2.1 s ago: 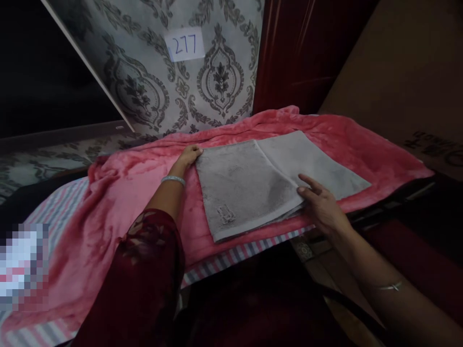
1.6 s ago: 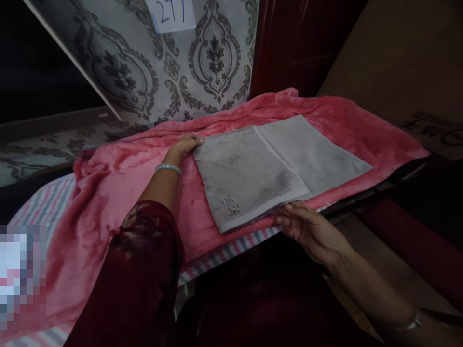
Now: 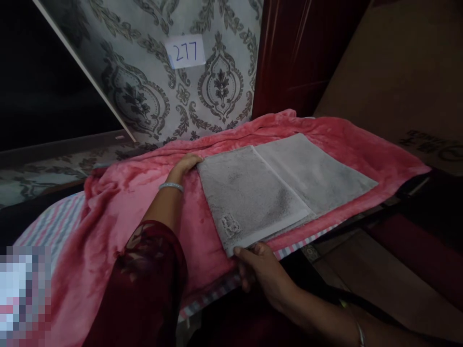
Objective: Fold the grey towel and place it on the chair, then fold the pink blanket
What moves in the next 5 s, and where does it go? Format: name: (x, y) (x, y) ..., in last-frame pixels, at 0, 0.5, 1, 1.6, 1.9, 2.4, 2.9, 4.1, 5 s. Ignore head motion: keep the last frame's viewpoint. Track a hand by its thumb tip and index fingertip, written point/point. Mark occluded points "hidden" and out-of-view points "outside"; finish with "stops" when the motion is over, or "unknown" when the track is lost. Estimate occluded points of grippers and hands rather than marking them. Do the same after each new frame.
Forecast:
grey towel: (273, 186) (274, 185) (287, 183) (292, 178) (291, 177) (290, 170) (290, 170) (286, 178) (275, 188)
left hand: (204, 160)/(199, 162) (206, 159)/(199, 163) (223, 158)/(219, 155) (268, 170)/(258, 156) (269, 170)/(259, 156) (267, 171)/(259, 157) (259, 159)/(250, 149) (291, 183)/(287, 173) (237, 148)/(235, 145)
right hand: (233, 244)/(239, 264) (238, 242)/(239, 259) (317, 217)/(313, 225) (304, 205)/(302, 205) (298, 205)/(300, 206) (277, 208)/(270, 183) (268, 220)/(261, 194) (357, 157)/(365, 161) (272, 206)/(263, 203)

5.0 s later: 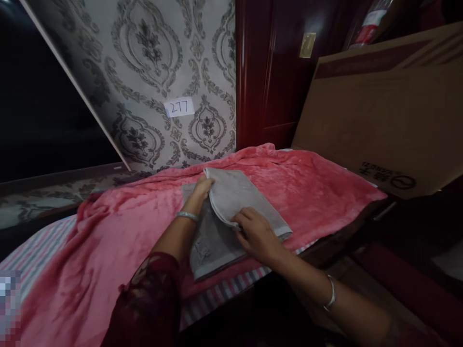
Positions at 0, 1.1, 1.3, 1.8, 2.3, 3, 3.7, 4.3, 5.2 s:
grey towel: (235, 214) (230, 214) (229, 216) (231, 215) (227, 219) stops
left hand: (217, 178)/(217, 175) (196, 184)/(194, 188) (194, 185)/(193, 189) (194, 185)/(192, 189) (225, 200)/(224, 187) (217, 194)/(208, 186) (211, 196)/(208, 184) (210, 199)/(212, 190) (207, 199)/(211, 192)
right hand: (237, 230)/(229, 227) (216, 258)/(209, 258) (216, 261)/(210, 262) (208, 272)/(211, 263) (224, 251)/(212, 231) (221, 187)/(215, 183) (223, 188)/(223, 181) (241, 278)/(219, 255) (227, 316)/(197, 285)

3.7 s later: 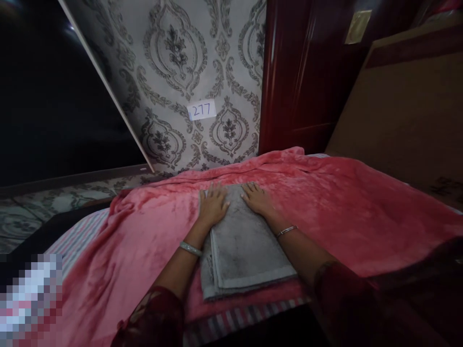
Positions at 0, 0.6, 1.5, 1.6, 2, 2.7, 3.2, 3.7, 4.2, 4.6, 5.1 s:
grey towel: (242, 239) (242, 239) (242, 239) (242, 239) (242, 239) (242, 239) (246, 234) (245, 234) (228, 149) (231, 251) (231, 251)
left hand: (229, 202)/(227, 190) (228, 206)/(231, 196) (224, 206)/(230, 198) (224, 206)/(229, 197) (236, 188)/(240, 186) (244, 198)/(247, 190) (213, 199)/(200, 188) (214, 191)/(211, 191) (163, 182)/(150, 160) (173, 269)/(191, 255) (232, 249)/(225, 223)
right hand: (242, 195)/(242, 186) (258, 310)/(234, 274) outside/(207, 308) outside/(209, 309) (241, 223)/(235, 208) outside/(242, 296) (266, 199)/(263, 189) (252, 188)/(253, 190) (288, 159)/(288, 143) (295, 251)/(278, 242) (235, 241)/(227, 224)

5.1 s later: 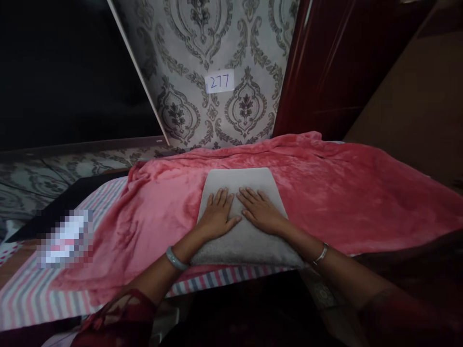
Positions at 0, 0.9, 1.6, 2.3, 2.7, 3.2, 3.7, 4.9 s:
left hand: (240, 217)/(234, 195) (227, 271)/(248, 244) (261, 269)/(274, 243) (264, 266)/(278, 244) (243, 263)/(248, 238) (226, 270)/(234, 243) (229, 268)/(233, 242) (216, 268)/(223, 256)
right hand: (243, 211)/(236, 196) (217, 185)/(212, 176) (245, 213)/(233, 200) (252, 176)/(248, 169) (235, 187)/(228, 175) (210, 190)/(205, 183) (211, 179)/(209, 172) (207, 181)/(205, 176)

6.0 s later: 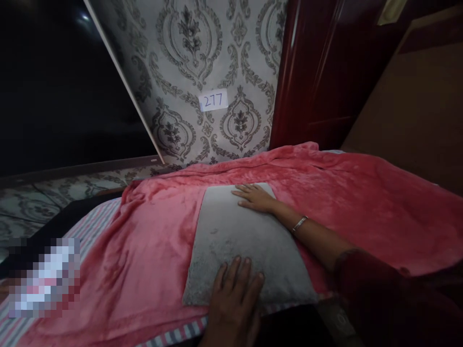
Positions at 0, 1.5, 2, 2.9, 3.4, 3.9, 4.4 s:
left hand: (259, 305)/(263, 279) (288, 308)/(298, 279) (252, 236)/(262, 222) (242, 192)/(243, 185) (210, 241)/(214, 223) (219, 296)/(225, 273) (217, 314)/(224, 295)
right hand: (237, 204)/(231, 192) (260, 191)/(255, 183) (231, 297)/(212, 271) (231, 293)/(211, 266) (236, 241)/(222, 233) (232, 252)/(220, 237) (211, 250)/(199, 239)

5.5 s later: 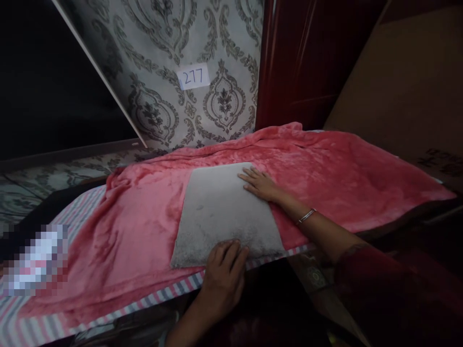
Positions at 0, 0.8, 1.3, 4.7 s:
left hand: (236, 269)/(249, 251) (237, 242)/(244, 217) (179, 217)/(181, 206) (197, 185)/(192, 189)
right hand: (243, 187)/(237, 176) (237, 172)/(236, 166) (265, 192)/(262, 181) (247, 181)/(248, 176)

